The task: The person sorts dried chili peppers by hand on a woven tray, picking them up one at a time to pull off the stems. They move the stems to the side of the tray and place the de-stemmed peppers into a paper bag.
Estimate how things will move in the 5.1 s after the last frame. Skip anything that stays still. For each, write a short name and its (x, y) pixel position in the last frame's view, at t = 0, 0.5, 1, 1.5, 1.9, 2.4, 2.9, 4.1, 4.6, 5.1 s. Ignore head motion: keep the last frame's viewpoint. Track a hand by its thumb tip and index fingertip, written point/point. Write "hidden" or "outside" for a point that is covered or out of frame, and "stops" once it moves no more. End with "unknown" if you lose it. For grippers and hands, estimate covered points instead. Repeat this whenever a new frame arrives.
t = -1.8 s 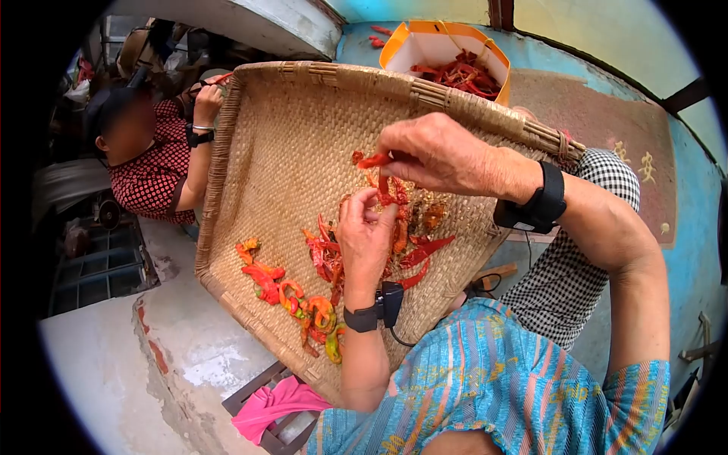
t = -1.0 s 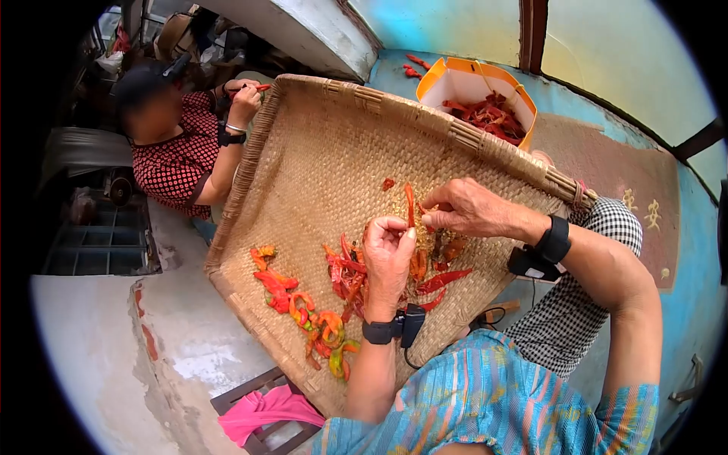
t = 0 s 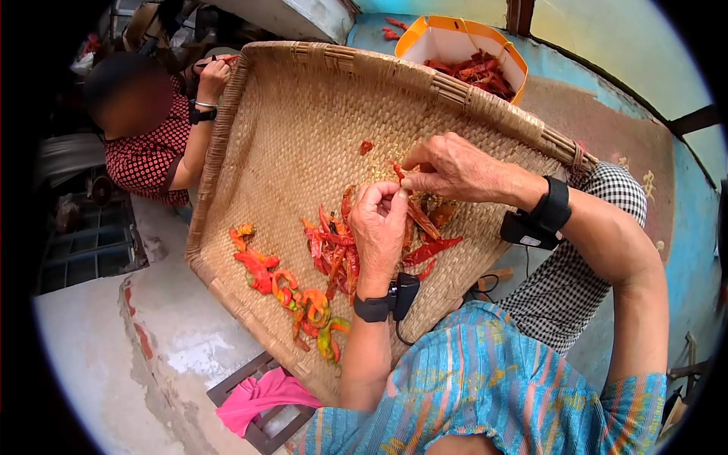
pale orange dried chili: (423, 220) (427, 223) (413, 192) hidden hidden hidden hidden hidden hidden hidden
dark olive-brown chili: (427, 207) (427, 207) (420, 199) (415, 192) (406, 194) hidden hidden hidden hidden hidden
broad dark red chili: (432, 250) (432, 250) (432, 250) (432, 250) (432, 250) (429, 246) (428, 250) (390, 153) hidden hidden
left hand: (401, 186)/(398, 186) (410, 223)/(406, 198) (393, 189)/(381, 176) (419, 195)/(402, 189) (397, 193)/(392, 184) (422, 247)/(424, 227) (417, 248)/(413, 236) (385, 234)/(378, 229) (401, 232)/(394, 228) (376, 296)/(333, 252)
right hand: (410, 179)/(424, 169) (435, 77)/(433, 63) (409, 194)/(418, 185) (440, 65)/(434, 54) (399, 216)/(414, 204) (475, 31)/(486, 27) (442, 217)/(442, 211) (431, 139)/(427, 126) (402, 228)/(411, 210) (469, 38)/(473, 23)

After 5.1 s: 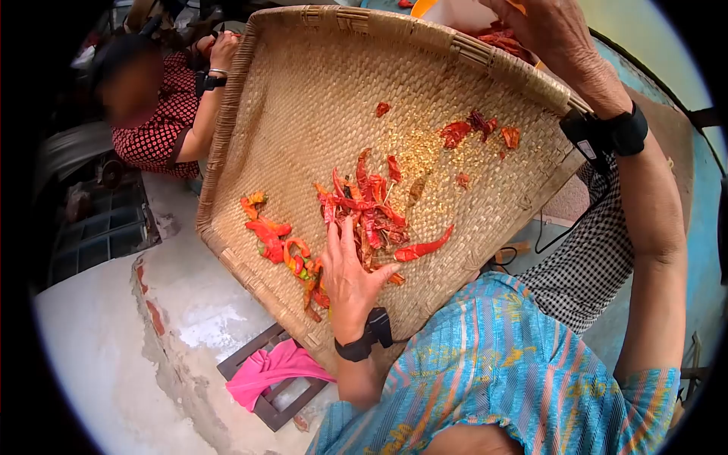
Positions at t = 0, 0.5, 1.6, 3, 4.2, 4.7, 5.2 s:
long orange-red chili: hidden (399, 184) (395, 161) (411, 154) (440, 32) hidden hidden
pointed bright red chili: hidden (370, 126) (393, 111) stops
left hand: (391, 264)/(347, 216) (400, 199)/(391, 164) (387, 194)/(391, 182) (415, 165)/(395, 150) (430, 167)/(411, 148) (433, 174)/(429, 173) (441, 174)/(433, 170)
right hand: outside (444, 128)/(447, 119) (431, 108)/(407, 86) (425, 159)/(421, 146) (439, 24)/(446, 12) (459, 146)/(457, 137) (454, 164)/(456, 152)

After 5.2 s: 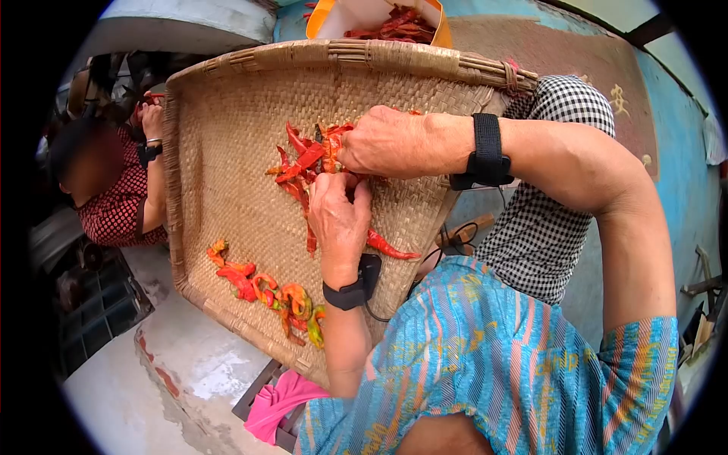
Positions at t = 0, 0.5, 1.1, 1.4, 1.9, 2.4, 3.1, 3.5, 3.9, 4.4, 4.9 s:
straight bright red chili: (300, 163) (300, 163) (300, 163) (300, 163) (300, 163) (300, 163) (316, 156) (334, 173) (326, 175) hidden hidden
pointed bright red chili: (296, 139) (296, 139) (296, 139) (296, 139) (296, 139) (296, 139) (296, 139) (296, 139) (296, 139) (323, 142) (284, 140)
left hand: (358, 179)/(350, 177) (338, 167)/(330, 169) (367, 143)/(360, 121) (331, 147)/(328, 142) (310, 167)/(305, 162) (320, 157)/(319, 149) (307, 166)/(284, 157) (318, 185)/(313, 174) (323, 178)/(314, 162) (333, 162)/(320, 157) (313, 154)/(313, 156)
right hand: (366, 165)/(364, 153) (323, 163)/(352, 163) (326, 62)/(333, 52) (362, 131)/(345, 121) (343, 129)/(337, 123) (341, 163)/(316, 149) (340, 45)/(325, 35) (353, 127)/(340, 121) (340, 161)/(336, 150) (332, 24)/(321, 11) (289, 142)/(302, 131)

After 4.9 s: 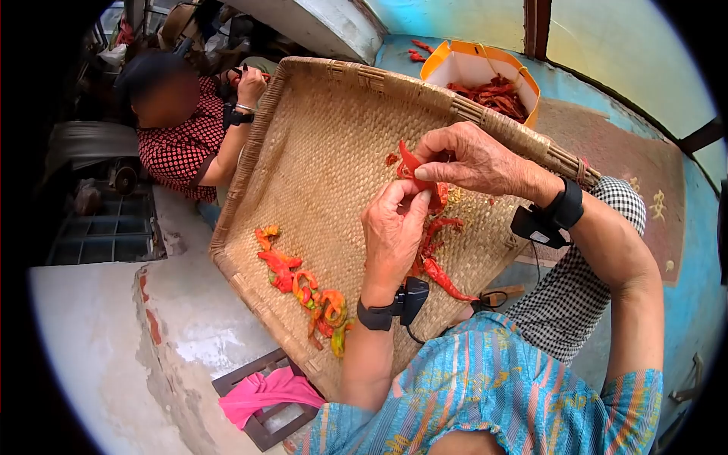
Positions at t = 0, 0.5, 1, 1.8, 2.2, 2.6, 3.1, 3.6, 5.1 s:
pointed bright red chili: (414, 168) (473, 85) hidden hidden hidden hidden hidden hidden hidden
small dark red chili piece: (391, 159) (391, 159) (387, 163) (471, 72) hidden hidden hidden hidden hidden
thin orange chili: hidden (413, 203) (413, 203) (413, 203) (409, 177) (457, 69) hidden hidden hidden
long dark red chili: hidden (397, 229) (397, 229) hidden hidden (399, 224) (398, 228) (406, 202) hidden
left hand: (425, 188)/(422, 189) (384, 154)/(380, 145) (397, 160)/(393, 159) (412, 211)/(402, 206) (405, 200)/(400, 198) (411, 214)/(402, 207) (409, 218)/(405, 216) (421, 210)/(413, 204) (398, 203)/(394, 201)
right hand: (419, 172)/(425, 166) (475, 67)/(475, 56) (424, 157)/(417, 136) (459, 73)/(461, 62) (417, 185)/(425, 173) (461, 67)/(462, 59) (440, 176)/(434, 160) (420, 173)/(421, 160) (437, 167)/(437, 158)

